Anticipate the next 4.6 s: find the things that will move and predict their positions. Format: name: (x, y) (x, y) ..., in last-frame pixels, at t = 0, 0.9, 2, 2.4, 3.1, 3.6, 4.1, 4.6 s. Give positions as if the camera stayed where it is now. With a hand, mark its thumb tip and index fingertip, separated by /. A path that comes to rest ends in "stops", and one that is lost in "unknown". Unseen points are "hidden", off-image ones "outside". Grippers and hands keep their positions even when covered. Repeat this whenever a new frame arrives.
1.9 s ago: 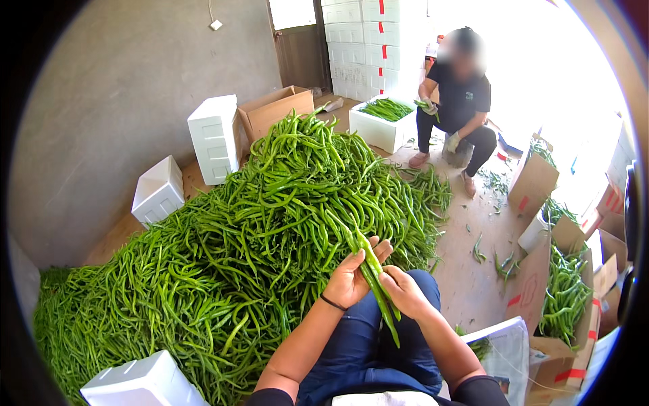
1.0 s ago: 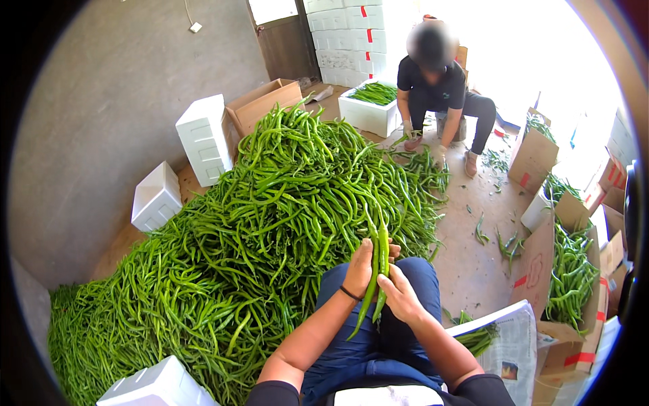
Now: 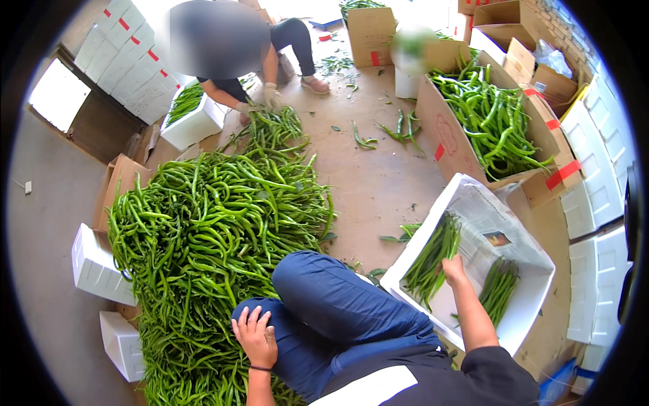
bunch of long green chili peppers: hidden hidden hidden hidden hidden (255, 374) (242, 228) (241, 320)
left hand: (274, 326)/(268, 316) (310, 335)/(299, 328) (291, 351)/(295, 348) (282, 323)/(279, 320) (298, 324)/(291, 329) (273, 385)/(280, 382) (302, 334)/(297, 331) (262, 354)/(262, 349)
right hand: (439, 260)/(441, 254) (438, 226)/(447, 223) (334, 247)/(334, 218) unknown

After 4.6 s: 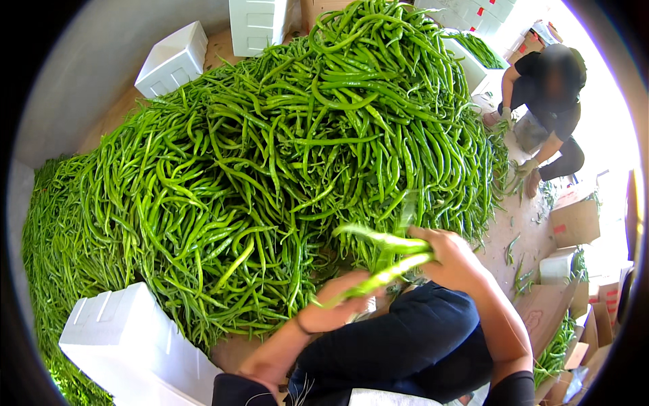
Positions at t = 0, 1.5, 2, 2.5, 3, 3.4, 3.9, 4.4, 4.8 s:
bunch of long green chili peppers: (404, 254) (524, 256) (523, 251) (525, 253) (530, 253) (529, 250) (537, 271) (529, 249) (509, 263)
left hand: (365, 295)/(374, 292) (330, 339)/(332, 335) (326, 325)/(329, 320) (318, 326)/(319, 321) (304, 330)/(306, 324) (294, 316)/(294, 311) (296, 325)/(297, 318) (275, 322)/(276, 310) (165, 247)/(160, 248)
right hand: (429, 260)/(419, 240) (523, 245)/(520, 240) (520, 242)/(515, 237) (519, 244)/(514, 239) (529, 241)/(522, 235) (526, 241)/(519, 231) (531, 270)/(526, 263) (519, 250)/(517, 239) (508, 246)/(497, 252)

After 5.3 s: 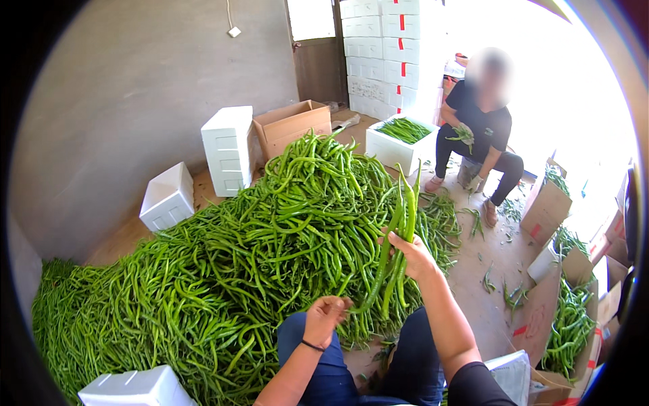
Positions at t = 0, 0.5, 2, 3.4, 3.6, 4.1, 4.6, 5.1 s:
bunch of long green chili peppers: (403, 239) (374, 254) (328, 248) (337, 245) (340, 243) (356, 251) (341, 272) hidden
long green chili pepper: hidden hidden hidden hidden hidden (364, 260) (460, 283) (539, 260)
left hand: (338, 300)/(339, 297) (356, 241)/(367, 236) (315, 230)/(315, 229) (313, 233)/(316, 234) (310, 236)/(315, 235) (323, 236)/(327, 239) (305, 246)/(312, 252) (323, 269)/(333, 274)
right hand: (390, 236)/(385, 233) (367, 250)/(364, 252) (344, 270)/(351, 249) (375, 222)/(373, 227) (391, 233)/(393, 240) (378, 258)/(385, 253) (484, 302)/(484, 302) (524, 296)/(524, 289)

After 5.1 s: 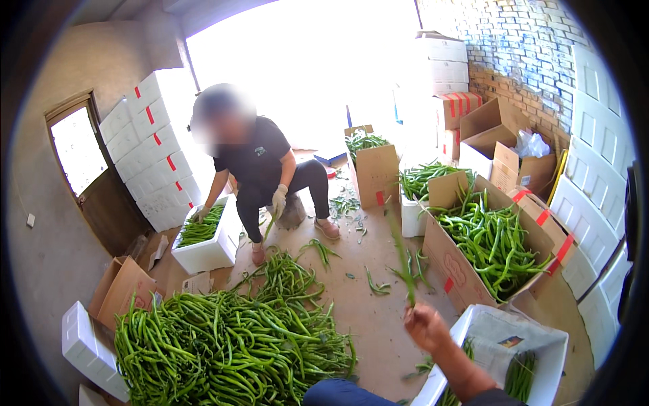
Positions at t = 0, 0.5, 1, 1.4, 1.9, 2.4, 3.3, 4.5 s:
left hand: outside outside outside outside outside outside (224, 404)/(228, 403) outside
right hand: (418, 305)/(411, 298) (390, 245)/(399, 224) (305, 199)/(320, 145) (305, 327)/(284, 284) (233, 243)/(222, 197) (214, 361)/(199, 337) (153, 385)/(135, 368) (163, 372)/(141, 357)

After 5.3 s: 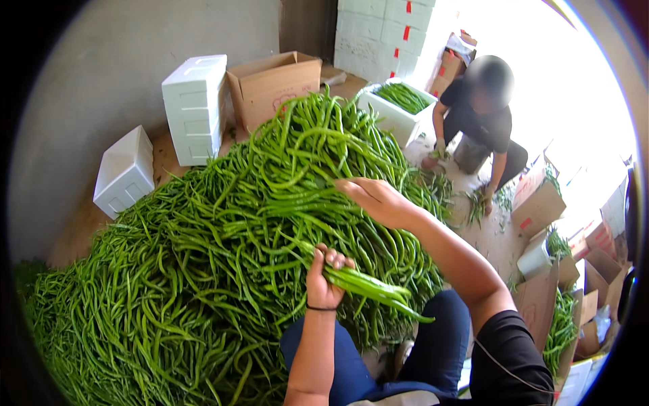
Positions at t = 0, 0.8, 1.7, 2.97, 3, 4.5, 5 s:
bunch of long green chili peppers: (357, 282) (521, 369) (453, 379) hidden hidden hidden hidden
large armful of green chili peppers: (314, 147) hidden hidden (305, 163) (302, 164) (316, 163) (323, 161)
left hand: (315, 252)/(323, 250) (365, 284)/(382, 280) (340, 303)/(355, 306) (264, 175)/(272, 191) (261, 177)/(268, 193) (293, 147)/(297, 159) (295, 151)/(302, 160)
right hand: (343, 192)/(338, 178) (512, 375)/(512, 370) (442, 369)/(444, 378) (373, 120)/(370, 135) (368, 119)/(366, 135) (368, 125)/(355, 144) (365, 123)/(355, 144)

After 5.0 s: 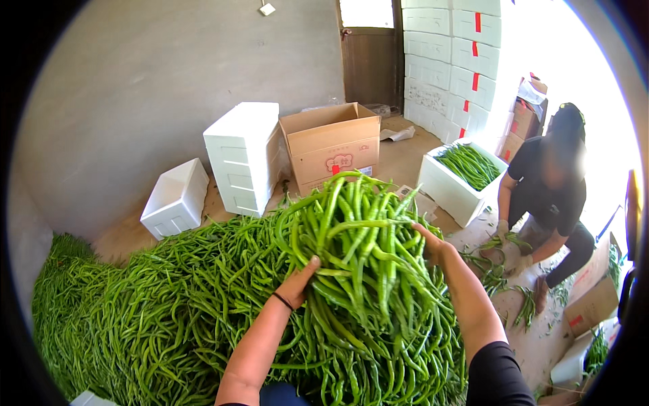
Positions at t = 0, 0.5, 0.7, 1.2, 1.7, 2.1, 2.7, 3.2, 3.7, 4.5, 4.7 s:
large armful of green chili peppers: (360, 249) (347, 252) (351, 253) (348, 252) (350, 252) (351, 257) (359, 279) (445, 299) (548, 309) (485, 337) (494, 337)
left hand: (306, 258)/(321, 260) (299, 270)/(314, 266) (298, 267)/(316, 264) (284, 265)/(309, 261) (279, 266)/(304, 255) (286, 269)/(308, 262) (285, 296)/(312, 278) (351, 300)/(381, 280) (527, 296)/(527, 291) (472, 341)/(463, 335) (481, 353)/(473, 344)
right hand: (404, 223)/(393, 242) (398, 227)/(387, 246) (397, 229)/(388, 246) (400, 227)/(385, 246) (390, 231)/(374, 246) (396, 233)/(377, 247) (419, 263)/(387, 270) (510, 283)/(469, 284) (574, 312)/(559, 306) (500, 355)/(498, 356) (507, 357)/(508, 358)

